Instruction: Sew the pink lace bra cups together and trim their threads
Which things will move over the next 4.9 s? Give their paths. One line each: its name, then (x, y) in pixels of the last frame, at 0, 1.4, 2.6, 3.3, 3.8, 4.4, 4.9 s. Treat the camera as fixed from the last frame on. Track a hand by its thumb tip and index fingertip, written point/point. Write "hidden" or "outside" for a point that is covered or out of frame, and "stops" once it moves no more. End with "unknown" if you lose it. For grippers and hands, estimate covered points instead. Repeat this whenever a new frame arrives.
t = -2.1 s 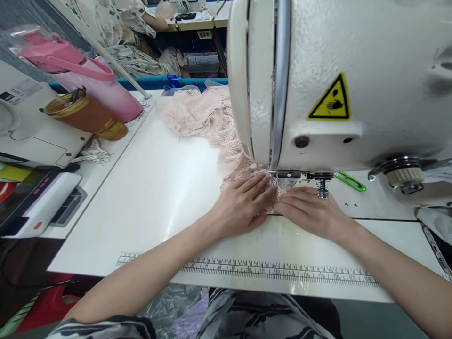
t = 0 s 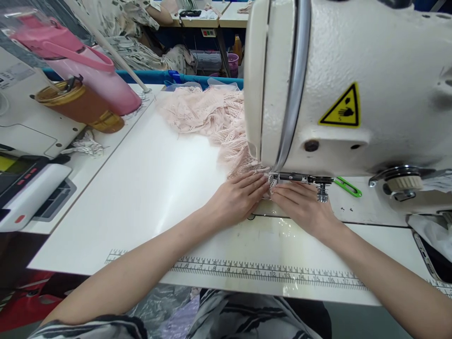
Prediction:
left hand: (232, 194)/(240, 183) (236, 195)/(245, 185) (238, 196)/(244, 184) (237, 195)/(241, 180) (238, 194)/(241, 181) (237, 193)/(240, 176) (239, 195)/(237, 171)
right hand: (255, 193)/(243, 196) (255, 182)/(251, 180) (251, 197)/(247, 189) (249, 196)/(245, 185) (250, 194)/(249, 182) (255, 191)/(255, 183) (259, 188)/(260, 184)

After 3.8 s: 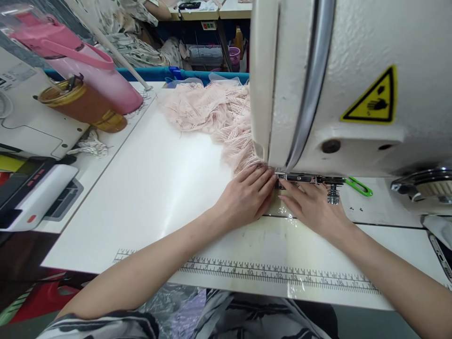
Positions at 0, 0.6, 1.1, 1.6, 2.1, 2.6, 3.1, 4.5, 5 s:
chain of pink lace bra cups: (227, 122) (230, 120) (234, 116) (233, 116) (237, 120) (247, 123) (240, 133) (232, 148) (190, 260)
green thread snips: (359, 186) (359, 186) (359, 186) (359, 186) (359, 186) (359, 186) hidden (350, 238) (237, 324)
left hand: (243, 193)/(246, 179) (242, 192)/(245, 174) (244, 194)/(242, 169) (243, 189)/(250, 166) (244, 184)/(250, 172) (238, 173)/(247, 166) (204, 178)/(211, 178) (209, 222)/(217, 217) outside
right hand: (255, 193)/(254, 181) (261, 190)/(261, 181) (264, 187)/(265, 183) (268, 181)/(268, 176) (270, 178)/(267, 174) (291, 170)/(292, 165) (334, 189)/(318, 177) (274, 225)/(265, 206) outside

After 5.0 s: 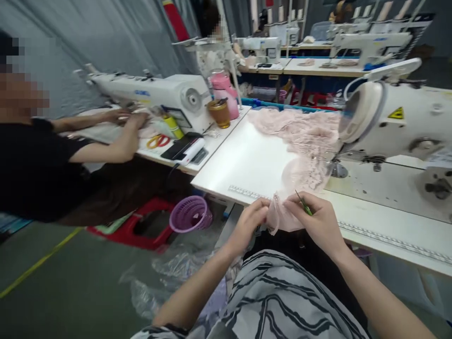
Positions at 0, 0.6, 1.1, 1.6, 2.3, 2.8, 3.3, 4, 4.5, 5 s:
chain of pink lace bra cups: (307, 146) (290, 144) (298, 153) (303, 154) (305, 152) (307, 153) (304, 158) (309, 173) (307, 173) (312, 172)
green thread snips: (304, 204) (298, 202) (319, 221) (322, 224) (323, 231) (323, 230) (324, 232) (325, 242) (320, 238) (323, 230)
left hand: (242, 207)/(245, 212) (240, 218)/(239, 207) (249, 232)/(252, 236) (254, 232)/(262, 233) (260, 227)/(262, 232) (254, 214)/(257, 218) (251, 215)/(249, 225) (225, 213)/(231, 211) (221, 212)/(228, 209) (214, 221)/(220, 231)
right hand: (255, 201)/(256, 207) (243, 208)/(246, 212) (261, 222)/(261, 224) (265, 223)/(266, 225) (268, 228)/(269, 229) (269, 225)/(269, 227) (270, 221)/(267, 225) (274, 227)/(270, 239) (277, 222)/(266, 230) (287, 216)/(278, 215)

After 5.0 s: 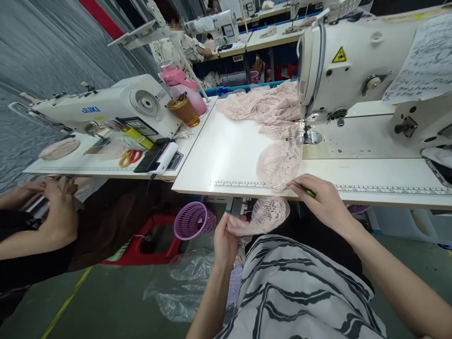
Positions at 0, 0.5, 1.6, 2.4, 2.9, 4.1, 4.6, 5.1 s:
chain of pink lace bra cups: (279, 137) (284, 141) (272, 137) (261, 137) (258, 137) (238, 172) (259, 161) (281, 149)
green thread snips: (306, 190) (292, 205) hidden hidden hidden hidden hidden hidden
left hand: (200, 210)/(209, 218) (217, 217)/(219, 216) (256, 229)/(251, 235) (250, 234)/(247, 237) (251, 237)/(247, 240) (230, 226)/(247, 233) unknown
right hand: (263, 186)/(257, 188) (256, 203)/(249, 202) (263, 210)/(269, 223) (256, 212)/(258, 222) (256, 214)/(250, 215) unknown

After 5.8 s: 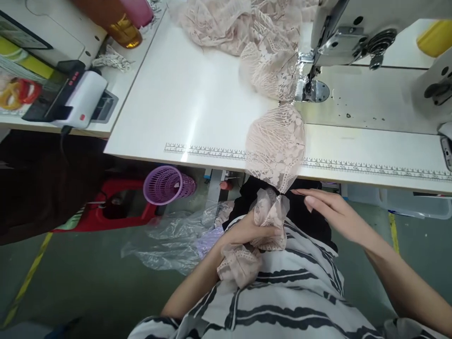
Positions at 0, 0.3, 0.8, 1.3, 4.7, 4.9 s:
chain of pink lace bra cups: (275, 127) (274, 125) (274, 123) (265, 162) (253, 105) (244, 126)
green thread snips: hidden hidden (309, 203) (239, 279) hidden (279, 172)
left hand: (252, 231)/(249, 212) (249, 228)/(246, 217) (228, 204)/(234, 224) (214, 185)/(225, 203) (117, 216)/(136, 181) (163, 218)/(182, 198)
right hand: (276, 197)/(261, 191) (257, 197)/(245, 196) (262, 201)/(245, 189) (214, 276)/(195, 279) unknown

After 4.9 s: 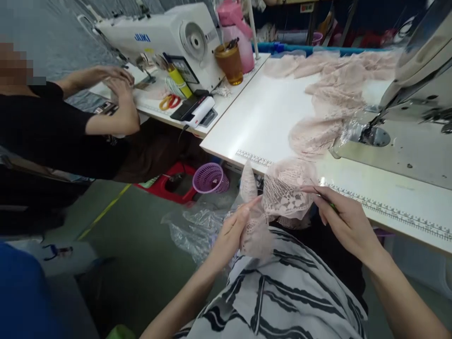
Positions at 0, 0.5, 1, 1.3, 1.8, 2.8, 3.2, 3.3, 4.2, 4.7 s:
chain of pink lace bra cups: (304, 155) (294, 171) (293, 177) (293, 175) (290, 175) (313, 144) (319, 152) (309, 164) (304, 167) (300, 169)
green thread snips: (328, 202) (315, 243) (298, 238) (289, 236) (276, 232) (301, 194) (314, 202) (305, 227) hidden hidden
left hand: (220, 204)/(232, 197) (241, 233)/(238, 234) (241, 236)/(237, 236) (240, 235)/(237, 234) (242, 236)/(239, 236) (213, 250)/(225, 268) (220, 202)/(236, 208) (227, 201)/(237, 201) (251, 252)/(257, 251) (248, 253)/(254, 254)
right hand: (288, 196)/(274, 186) (277, 242)/(266, 230) (252, 238)/(242, 229) (251, 238)/(243, 229) (249, 235)/(248, 247) (245, 196)/(241, 175) (263, 197)/(253, 194) (257, 218)/(243, 216) (293, 215)/(281, 223) (270, 215)/(272, 229)

